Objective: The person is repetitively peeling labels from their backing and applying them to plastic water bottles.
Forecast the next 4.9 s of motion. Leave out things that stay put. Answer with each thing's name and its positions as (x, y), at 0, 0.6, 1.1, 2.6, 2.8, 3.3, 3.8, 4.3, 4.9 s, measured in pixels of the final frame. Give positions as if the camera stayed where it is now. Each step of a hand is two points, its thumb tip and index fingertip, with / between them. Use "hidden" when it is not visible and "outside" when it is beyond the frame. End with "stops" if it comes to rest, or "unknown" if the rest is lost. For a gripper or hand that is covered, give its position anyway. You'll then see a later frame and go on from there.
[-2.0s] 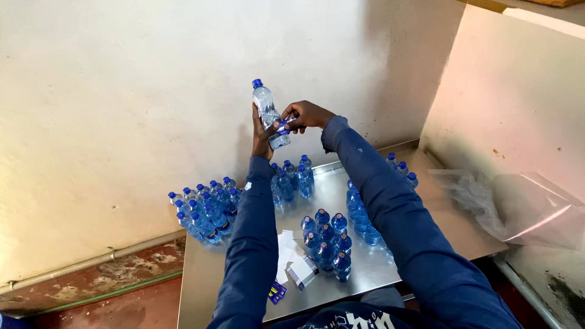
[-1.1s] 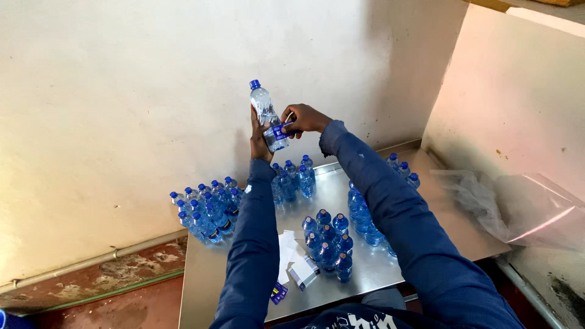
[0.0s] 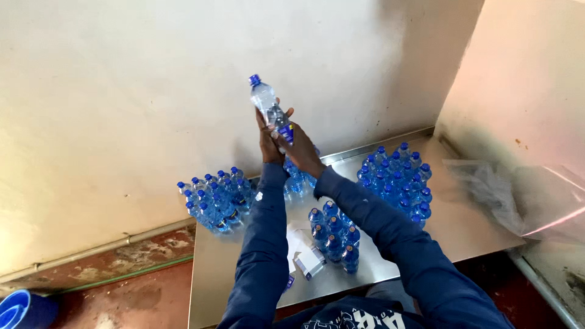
clear water bottle with blue cap: (271, 110) (259, 155) (222, 224) (226, 219) stops
blue and yellow label: (286, 134) (281, 173) hidden hidden hidden hidden hidden hidden hidden
blue and yellow label: hidden hidden (268, 296) (268, 277) (270, 257) (275, 247) stops
left hand: (274, 123)/(258, 99) (275, 155)/(256, 142) (235, 206)/(214, 216) (269, 282)/(262, 268) (270, 262)/(267, 257) (278, 244)/(279, 238) (275, 246)/(276, 243) (274, 250)/(271, 248) (273, 241)/(278, 238)
right hand: (268, 130)/(281, 118) (287, 196)/(286, 188) (303, 298)/(298, 292) (272, 274)/(276, 274) (274, 254)/(275, 249) (276, 248)/(279, 252) (275, 253)/(278, 256) (278, 249)/(277, 251) (276, 246)/(275, 250)

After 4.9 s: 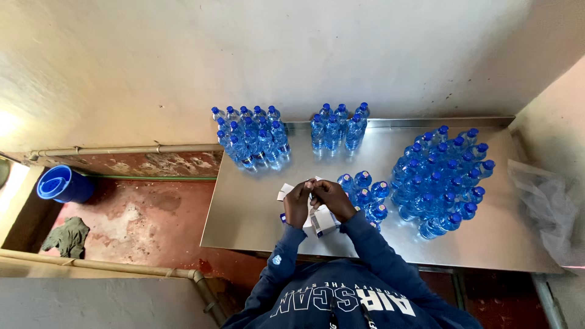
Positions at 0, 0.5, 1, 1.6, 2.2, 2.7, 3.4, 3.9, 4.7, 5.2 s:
blue and yellow label: (311, 190) (312, 185) (310, 185) (292, 185) (287, 179) (303, 178) (315, 176) (317, 181) (337, 182) (337, 181)
left hand: (309, 180)/(313, 179) (303, 184)/(299, 174) (305, 185)/(308, 184) (278, 188)/(281, 187) (280, 175)/(279, 176) (290, 176)/(294, 173) (294, 175)/(297, 175) (307, 177)/(311, 175) (325, 176)/(328, 173) (326, 180)/(325, 180)
right hand: (311, 185)/(309, 189) (320, 180)/(316, 182) (312, 173)/(310, 172) (301, 169)/(296, 174) (289, 174)/(291, 172) (305, 172)/(306, 178) (319, 170)/(318, 176) (318, 176)/(316, 181) (341, 171)/(340, 178) (335, 173)/(335, 178)

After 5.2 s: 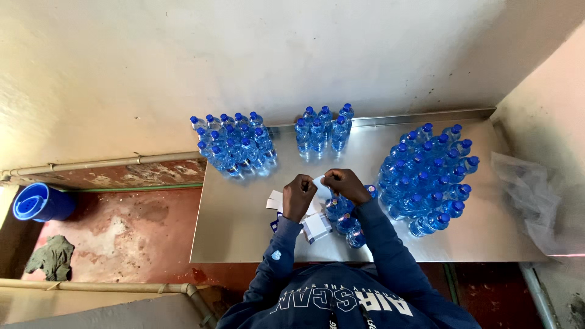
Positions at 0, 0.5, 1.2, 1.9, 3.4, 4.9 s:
clear water bottle with blue cap: (303, 135) (303, 135) (309, 130) (293, 155) (267, 176) (212, 167)
blue and yellow label: (323, 186) (355, 150) (365, 140) (328, 153) (294, 180) hidden
left hand: (312, 184)/(312, 183) (289, 196)/(290, 199) (321, 134)/(301, 128) (310, 173)/(293, 145) (293, 193)/(266, 172) (216, 158)/(201, 162)
right hand: (321, 176)/(321, 182) (366, 148)/(359, 149) (377, 147)/(369, 138) (333, 151)/(338, 142) (300, 175)/(305, 172) (286, 239)/(277, 221)

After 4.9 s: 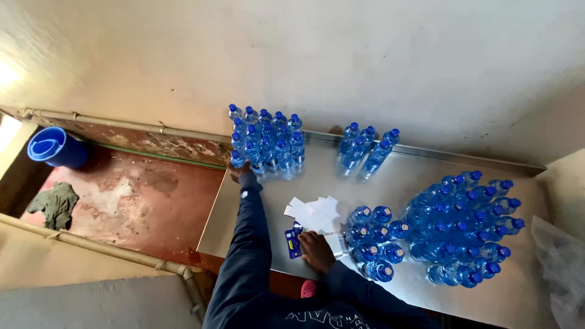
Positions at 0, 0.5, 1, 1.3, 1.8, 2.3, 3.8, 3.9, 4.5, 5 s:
clear water bottle with blue cap: (353, 153) (353, 153) (353, 153) (353, 153) (353, 153) (353, 153) (353, 153) (349, 152) (319, 162) (333, 168)
blue and yellow label: (293, 243) (286, 244) (288, 248) (290, 252) (291, 254) (311, 219) (402, 192) (410, 196) (377, 196) (354, 201)
left hand: (249, 156)/(231, 156) (255, 188)/(244, 184) (272, 263)/(279, 244) (272, 262)/(274, 247) (282, 239)/(279, 231) (305, 211)/(302, 209) (361, 159)/(341, 147) (371, 150)/(349, 138) (305, 159)/(330, 154) (344, 207)/(339, 166)
right hand: (302, 257)/(296, 236) (289, 245)/(290, 243) (292, 256)/(284, 248) (295, 258)/(289, 253) (296, 233)/(296, 234) (317, 216)/(314, 218) (408, 195)/(411, 188) (418, 201)/(423, 194) (383, 194)/(379, 186) (353, 196)/(355, 192)

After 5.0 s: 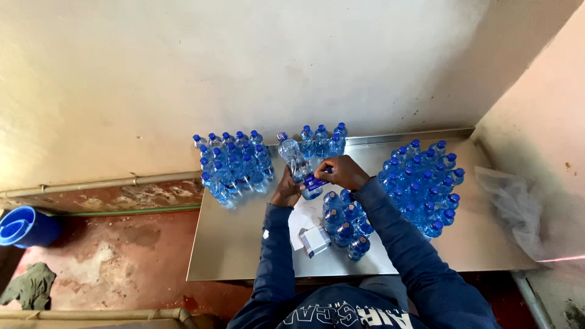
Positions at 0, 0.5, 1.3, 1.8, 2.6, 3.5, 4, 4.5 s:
clear water bottle with blue cap: (298, 164) (300, 167) (299, 170) (296, 172) (283, 186) (234, 181) (236, 187) (236, 187)
blue and yellow label: (315, 179) (316, 185) (319, 183) (315, 186) (299, 204) hidden hidden hidden
blue and yellow label: hidden hidden hidden hidden hidden (288, 251) (284, 202) (297, 195)
left hand: (308, 185)/(297, 154) (312, 187)/(300, 158) (311, 190)/(299, 160) (307, 195)/(296, 163) (292, 197)/(286, 181) (244, 171)/(223, 181) (290, 200)/(284, 195) (290, 187)/(288, 181)
right hand: (313, 174)/(315, 172) (315, 177)/(317, 177) (319, 184)/(318, 169) (320, 183)/(323, 170) (291, 201)/(295, 194) (289, 259)/(285, 253) (285, 202)/(289, 208) (301, 188)/(300, 189)

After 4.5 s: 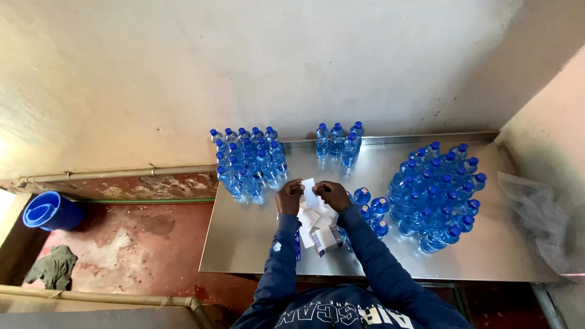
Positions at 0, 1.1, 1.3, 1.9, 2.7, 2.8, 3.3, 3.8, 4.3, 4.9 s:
blue and yellow label: (309, 191) (314, 189) (324, 187) (317, 175) (327, 185) (326, 185) (328, 175) (322, 173) (337, 162) (346, 161)
left hand: (303, 183)/(301, 178) (307, 179)/(310, 177) (293, 178)/(297, 175) (304, 177)/(303, 178) (327, 175)/(327, 173) (323, 174)/(325, 172) (322, 176)/(322, 175) (323, 169)/(322, 172) (293, 173)/(293, 171) (342, 154)/(341, 154)
right hand: (313, 184)/(312, 186) (317, 182)/(314, 185) (329, 178)/(326, 180) (331, 178)/(330, 176) (325, 180)/(324, 177) (326, 178)/(326, 176) (331, 165)/(328, 163) (323, 167)/(323, 163) (346, 156)/(347, 152) (351, 160)/(350, 153)

